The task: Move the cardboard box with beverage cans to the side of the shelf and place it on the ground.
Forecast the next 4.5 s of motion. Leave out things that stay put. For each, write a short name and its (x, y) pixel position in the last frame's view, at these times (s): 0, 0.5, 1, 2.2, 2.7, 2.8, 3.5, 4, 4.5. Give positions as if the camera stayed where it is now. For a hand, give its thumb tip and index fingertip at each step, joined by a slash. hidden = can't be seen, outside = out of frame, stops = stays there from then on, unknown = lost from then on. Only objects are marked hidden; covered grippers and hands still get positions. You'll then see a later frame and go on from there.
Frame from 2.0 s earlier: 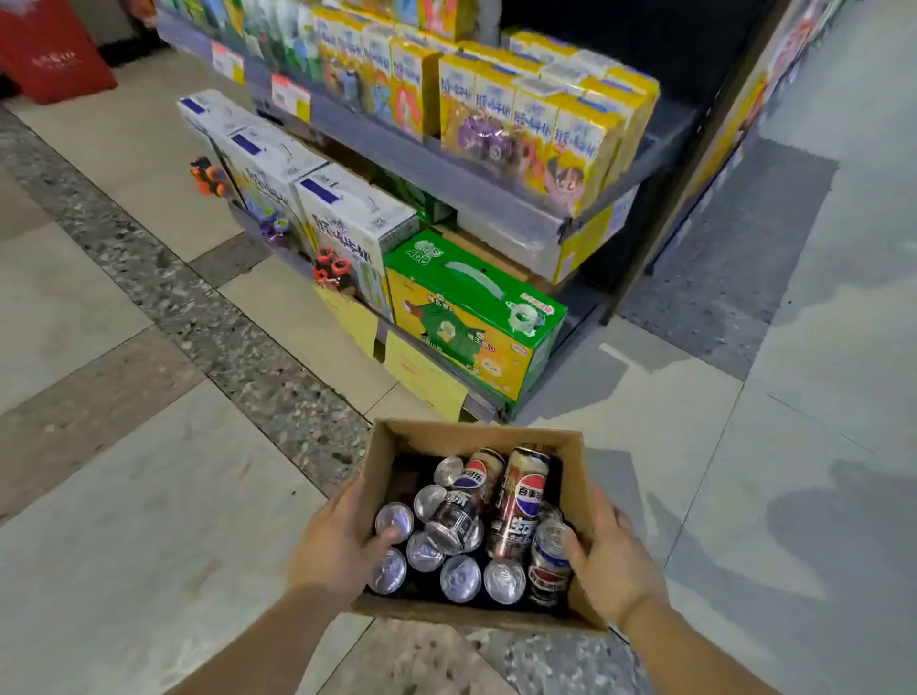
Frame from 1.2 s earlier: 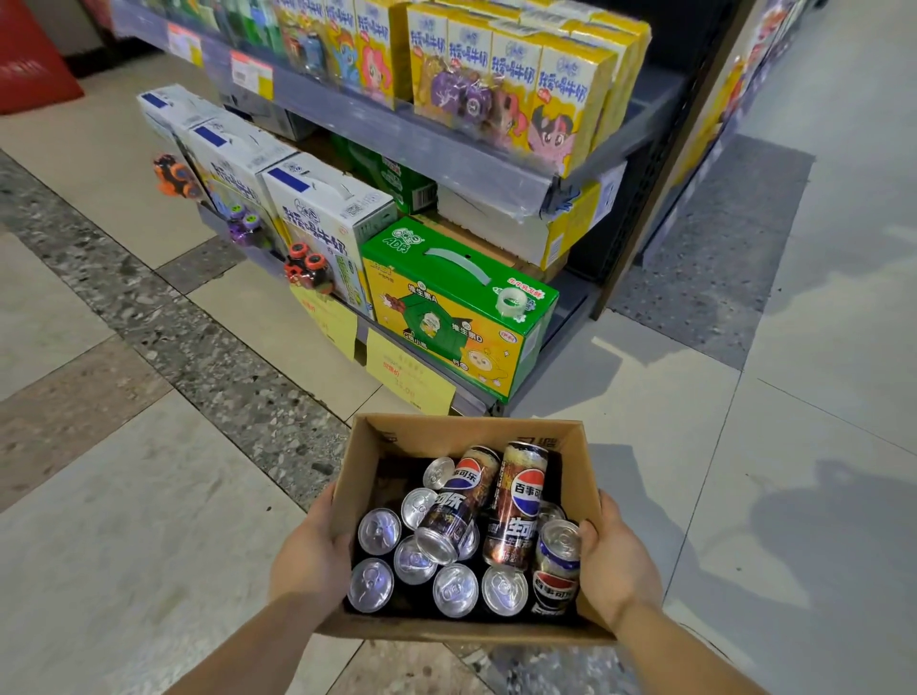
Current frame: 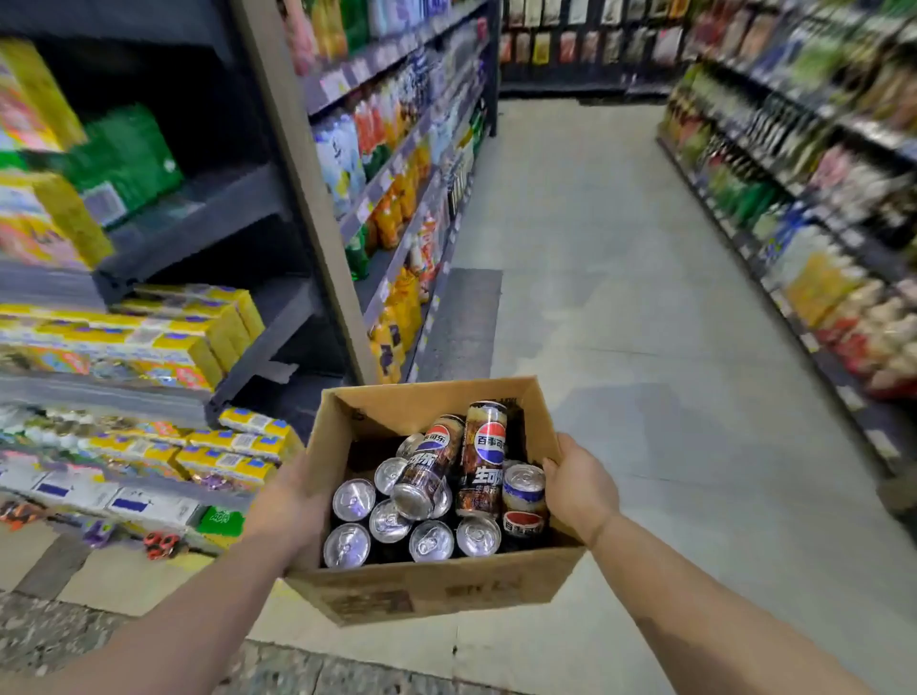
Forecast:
open cardboard box: (434, 499) (528, 250) (553, 147) (527, 83) (510, 97) (509, 102) (487, 176) (477, 196) (477, 194)
left hand: (335, 482)/(329, 458) (446, 281)/(444, 267) (490, 191)/(485, 181) (487, 123)/(486, 124) (478, 155)/(473, 152) (479, 160)/(470, 159) (471, 221)/(464, 224) (468, 241)/(461, 243) (470, 242)/(458, 247)
right hand: (549, 452)/(544, 443) (610, 269)/(603, 267) (598, 174)/(592, 176) (539, 110)/(535, 111) (507, 135)/(501, 135) (503, 140)/(496, 140) (476, 204)/(471, 204) (472, 221)/(466, 221) (470, 218)/(465, 214)

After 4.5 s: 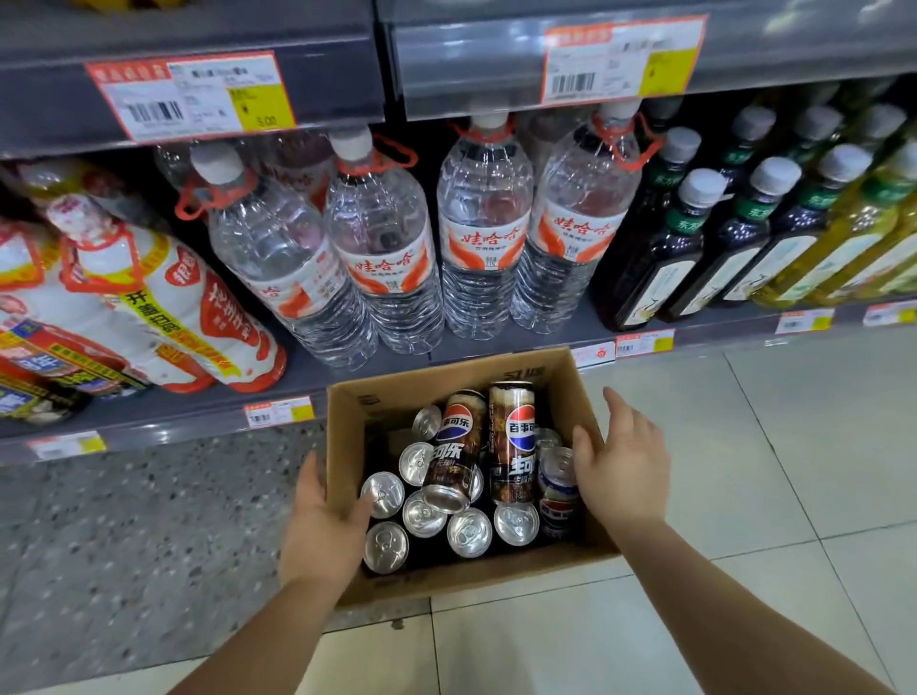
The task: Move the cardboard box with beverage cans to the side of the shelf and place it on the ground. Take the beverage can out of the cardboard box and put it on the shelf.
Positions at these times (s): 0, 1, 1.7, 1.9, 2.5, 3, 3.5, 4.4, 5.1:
black-and-brown Pepsi can: (456, 450) (455, 450) (433, 447) (413, 436) hidden hidden hidden hidden hidden
black-and-brown Pepsi can: (513, 441) (515, 432) (529, 421) (561, 403) hidden hidden hidden hidden hidden
left hand: (370, 491)/(317, 450) (452, 418)/(423, 416) (468, 472)/(442, 452) (471, 473)/(417, 436) unknown
right hand: (582, 427)/(605, 391) (494, 433)/(532, 406) (504, 431)/(528, 407) (517, 429)/(551, 391) unknown

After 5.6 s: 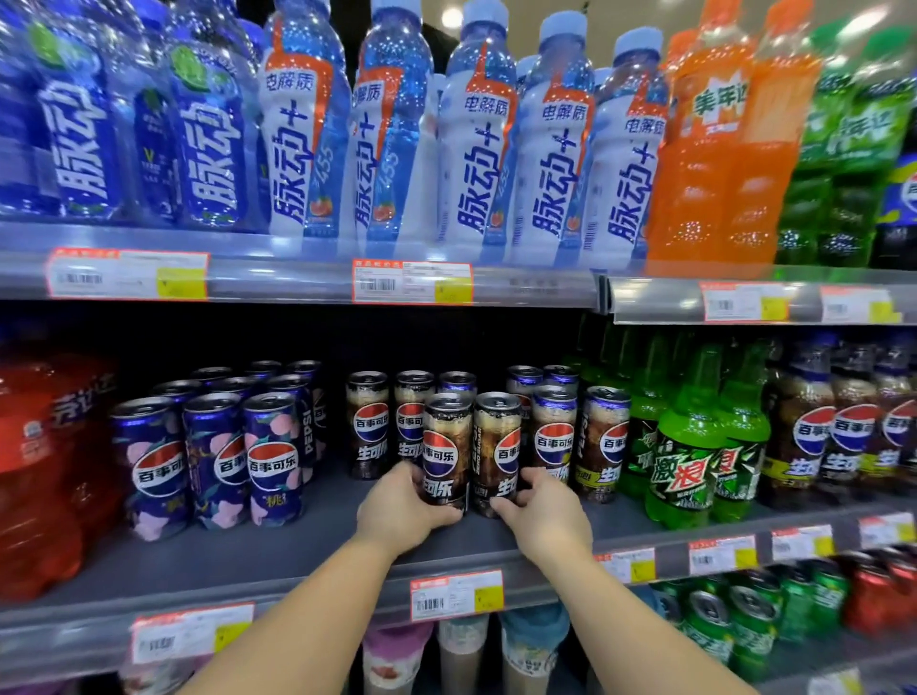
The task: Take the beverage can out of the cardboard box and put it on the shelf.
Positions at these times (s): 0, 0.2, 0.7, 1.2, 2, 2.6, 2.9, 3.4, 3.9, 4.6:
left hand: (466, 516)/(431, 486) (470, 508)/(430, 482) (474, 496)/(432, 476) (467, 498)/(428, 468) (472, 502)/(423, 468) (267, 563)/(235, 520) outside unknown
right hand: (494, 494)/(520, 470) (489, 490)/(509, 485) (498, 482)/(520, 479) (487, 485)/(524, 475) (491, 482)/(521, 478) (297, 533)/(349, 513) outside unknown

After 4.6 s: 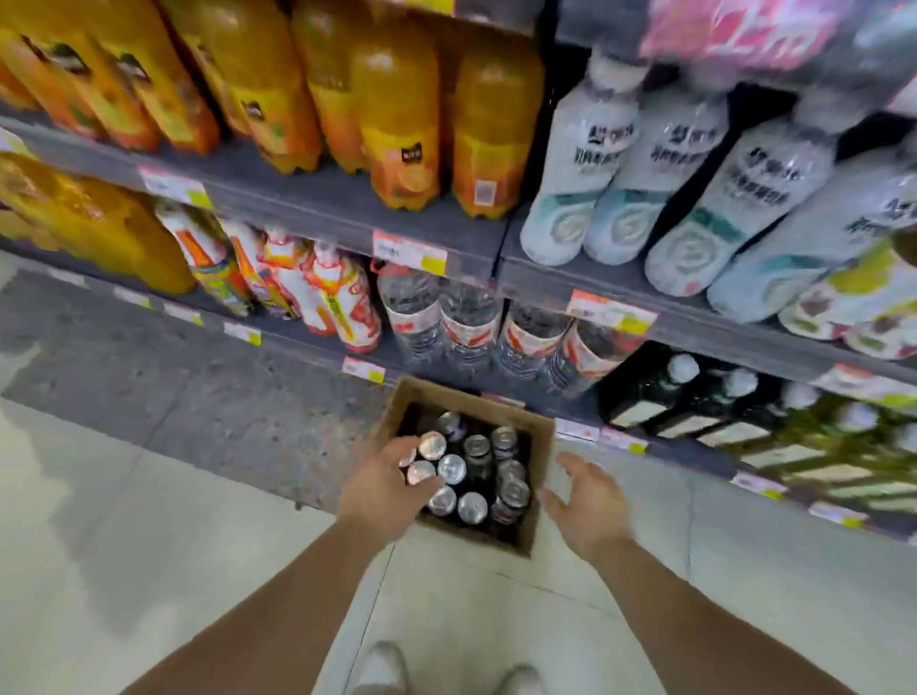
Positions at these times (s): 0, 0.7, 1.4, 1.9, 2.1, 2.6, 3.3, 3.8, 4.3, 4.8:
blue-rimmed brown Pepsi can: (510, 502) (506, 501) (534, 482) (541, 469) (545, 473) (600, 441) hidden hidden hidden hidden
black-and-brown Pepsi can: (473, 509) (473, 509) (477, 503) (476, 497) (469, 482) (472, 463) hidden hidden hidden hidden
left hand: (450, 481)/(427, 452) (458, 484)/(446, 448) (486, 522)/(489, 470) (484, 517)/(480, 474) (477, 503)/(467, 446) (478, 455)/(462, 348) unknown
right hand: (540, 485)/(557, 453) (510, 512)/(500, 458) (525, 500)/(541, 459) (529, 487)/(552, 449) (530, 493)/(554, 451) (577, 484)/(620, 378) unknown

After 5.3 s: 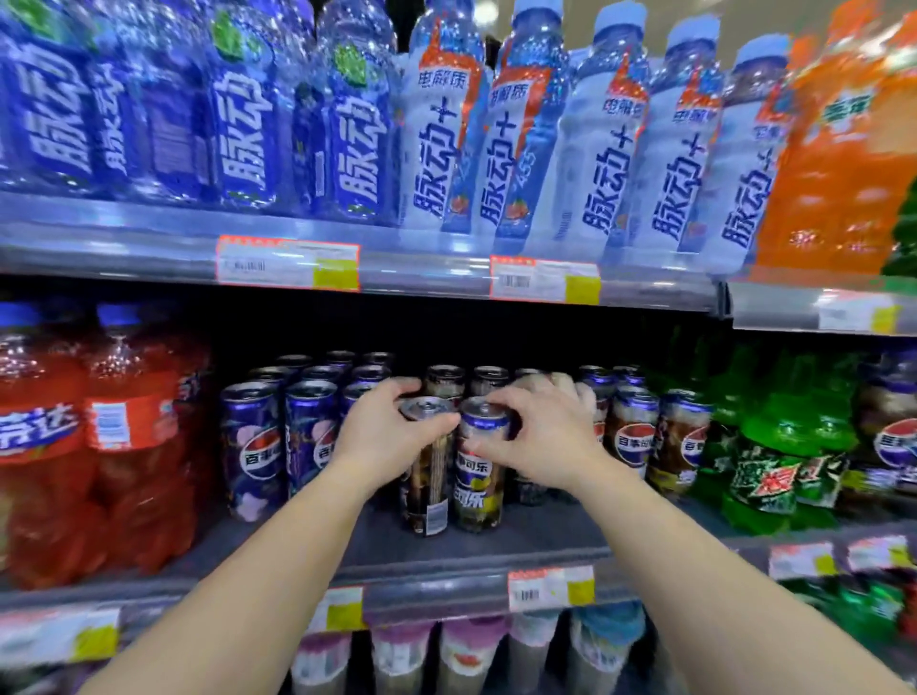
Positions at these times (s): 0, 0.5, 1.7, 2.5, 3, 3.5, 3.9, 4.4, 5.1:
black-and-brown Pepsi can: (426, 466) (424, 465) (441, 461) (431, 449) (432, 445) (431, 437) stops
left hand: (457, 415)/(418, 382) (451, 414)/(416, 385) (389, 417)/(382, 410) (412, 459)/(394, 427) (408, 471)/(392, 440) (368, 487)/(350, 456) outside unknown
right hand: (464, 436)/(481, 390) (482, 433)/(480, 382) (414, 424)/(433, 394) (409, 421)/(429, 368) (413, 425)/(433, 383) (398, 419)/(423, 369) outside unknown

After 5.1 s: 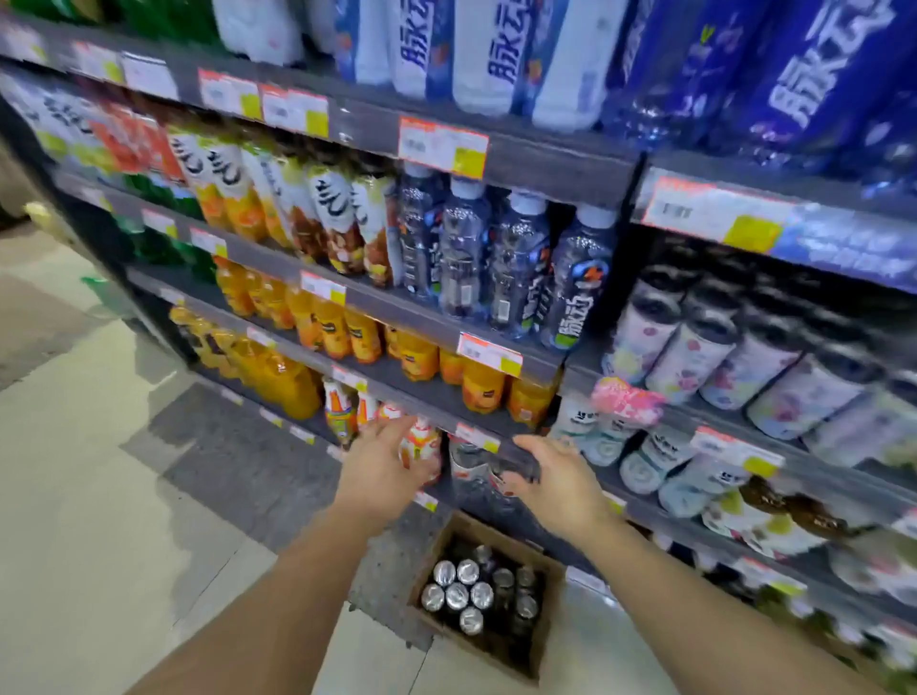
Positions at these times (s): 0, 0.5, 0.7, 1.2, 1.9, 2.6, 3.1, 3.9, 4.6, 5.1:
black-and-brown Pepsi can: (503, 585) (503, 585) (503, 585) (503, 585) (503, 585) (503, 589) (495, 554) outside hidden hidden
black-and-brown Pepsi can: (524, 613) (524, 613) (524, 613) (524, 613) (512, 610) (530, 625) (548, 599) outside hidden hidden
left hand: (439, 460)/(416, 423) (475, 543)/(466, 513) (483, 579)/(476, 544) (497, 589)/(495, 553) (501, 593)/(500, 561) (503, 616)/(508, 580) (495, 575)/(505, 528) outside unknown
right hand: (505, 469)/(515, 434) (534, 582)/(544, 564) (516, 603)/(522, 584) (516, 602)/(528, 583) (508, 614)/(521, 578) (522, 629)/(535, 596) (544, 609)/(563, 568) unknown

